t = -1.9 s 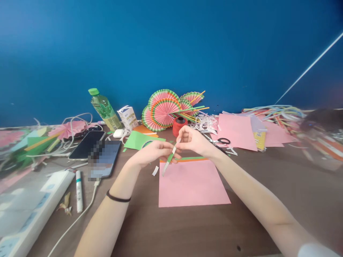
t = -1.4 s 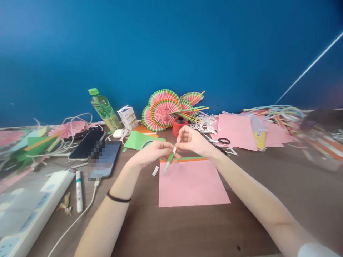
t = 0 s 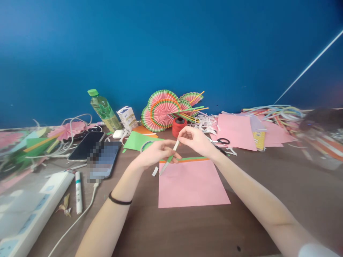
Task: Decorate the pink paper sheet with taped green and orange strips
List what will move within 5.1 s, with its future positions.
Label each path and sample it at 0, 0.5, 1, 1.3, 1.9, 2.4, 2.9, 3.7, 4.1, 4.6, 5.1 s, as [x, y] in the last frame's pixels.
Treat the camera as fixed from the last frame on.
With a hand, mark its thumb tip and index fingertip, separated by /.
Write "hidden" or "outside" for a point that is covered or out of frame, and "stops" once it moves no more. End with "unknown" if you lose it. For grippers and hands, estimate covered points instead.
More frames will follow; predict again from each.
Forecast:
green paper strip: [170, 157] [171, 155] [168, 150] [169, 144] [160, 158] [161, 157] [159, 154] [159, 154] [159, 154] [159, 154] [167, 150]
white tape roll: [147, 146] [147, 146] [147, 146] [149, 147] [152, 149] [152, 144] [166, 140] [167, 140] [167, 139] [151, 134] [145, 147]
left hand: [175, 153]/[181, 144] [174, 154]/[180, 141] [174, 145]/[177, 149] [171, 144]/[170, 152] [152, 156]/[151, 156] [152, 150]/[154, 150] [170, 146]/[171, 137] [169, 145]/[176, 141] [166, 144]/[173, 145] [152, 137]/[157, 135] [167, 152]/[165, 149]
right hand: [179, 139]/[180, 139] [179, 137]/[180, 128] [177, 139]/[179, 127] [176, 141]/[178, 137] [179, 150]/[180, 148] [179, 146]/[178, 144] [175, 142]/[166, 135] [174, 142]/[177, 141] [175, 142]/[178, 143] [180, 135]/[183, 134] [180, 144]/[180, 137]

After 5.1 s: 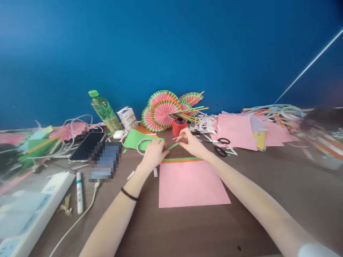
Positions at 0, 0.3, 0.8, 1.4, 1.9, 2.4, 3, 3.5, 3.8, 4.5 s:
green paper strip: [167, 150] [169, 148] [166, 150] [164, 153] [161, 154] [159, 161] [157, 162] stops
left hand: [167, 152]/[165, 149] [167, 149]/[168, 150] [165, 149]/[168, 146] [170, 145]/[173, 147] [173, 149]/[175, 150] [174, 154]/[178, 151] [175, 156]/[179, 152] [176, 156]/[179, 153] [178, 151]/[179, 155] [175, 148]/[176, 153]
right hand: [180, 144]/[180, 137] [180, 143]/[182, 136] [181, 143]/[182, 136] [178, 139]/[184, 132] [182, 134]/[185, 134] [179, 147]/[182, 147] [179, 147]/[182, 146] [179, 147]/[182, 146] [178, 147]/[181, 147] [175, 142]/[176, 145]

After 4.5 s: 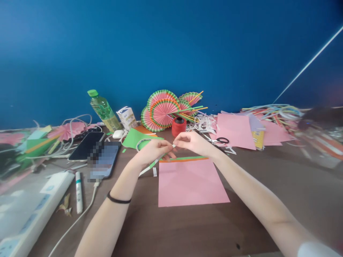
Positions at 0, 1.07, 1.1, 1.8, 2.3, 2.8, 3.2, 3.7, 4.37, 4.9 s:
green paper strip: [155, 162] [171, 140] [171, 140] [172, 142] [171, 144] [170, 142] [166, 141] [172, 147] stops
white tape backing piece: hidden hidden hidden hidden hidden [196, 125] [212, 122] hidden hidden hidden
left hand: [175, 147]/[175, 152] [173, 143]/[177, 144] [173, 143]/[177, 144] [171, 146]/[176, 151] [171, 147]/[177, 149] [168, 143]/[168, 151] [165, 143]/[166, 144] [171, 146]/[170, 149] stops
right hand: [175, 141]/[176, 144] [176, 140]/[172, 142] [176, 140]/[172, 142] [176, 143]/[172, 145] [176, 145]/[173, 145] [201, 124]/[197, 126] [215, 124]/[210, 123] [179, 141]/[176, 142] [177, 148]/[176, 152] [176, 148]/[175, 153]

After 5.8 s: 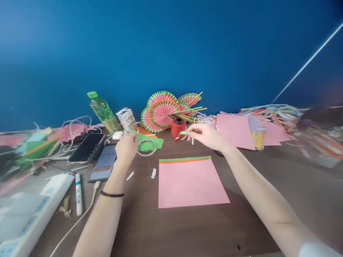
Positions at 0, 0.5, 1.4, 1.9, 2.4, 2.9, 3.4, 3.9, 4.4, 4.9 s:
green paper strip: [183, 133] [179, 137] [174, 148] [172, 149] [174, 148] [174, 149] [175, 149] [175, 147] [177, 140] [172, 151]
white tape backing piece: [128, 131] [131, 135] [138, 141] stops
white tape backing piece: hidden hidden hidden hidden hidden hidden hidden hidden [126, 133] [138, 140]
left hand: [135, 139]/[138, 137] [153, 135]/[157, 134] [169, 151]/[167, 155] [168, 150]/[170, 150] [172, 148]/[174, 151] [172, 148]/[172, 151] [171, 148]/[173, 152] [172, 147]/[173, 152] [132, 141]/[133, 142] [157, 138]/[162, 139]
right hand: [187, 133]/[187, 138] [186, 136]/[181, 139] [185, 140]/[180, 140] [175, 152]/[176, 155] [177, 150]/[175, 154] [177, 150]/[175, 154] [178, 150]/[176, 154] [178, 149]/[176, 154] [183, 141]/[180, 145] [182, 151]/[176, 153]

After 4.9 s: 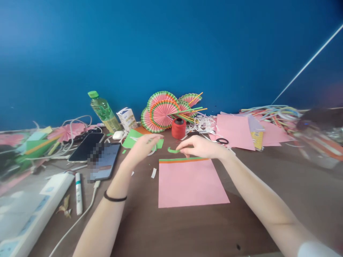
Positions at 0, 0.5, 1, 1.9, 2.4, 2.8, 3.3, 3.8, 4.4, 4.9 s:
green paper strip: [173, 151] [175, 156] [184, 170] [181, 159] [186, 174] [188, 176] [189, 178] stops
left hand: [158, 138]/[163, 139] [172, 158]/[172, 161] [170, 174]/[169, 174] [163, 165]/[162, 163] [163, 180]/[165, 176] [163, 179]/[162, 180] [164, 179]/[162, 181] stops
right hand: [183, 151]/[176, 153] [185, 153]/[177, 154] [200, 170]/[201, 173] [203, 157]/[195, 154] [206, 172]/[203, 167] [208, 174]/[209, 174] [209, 176]/[211, 176] stops

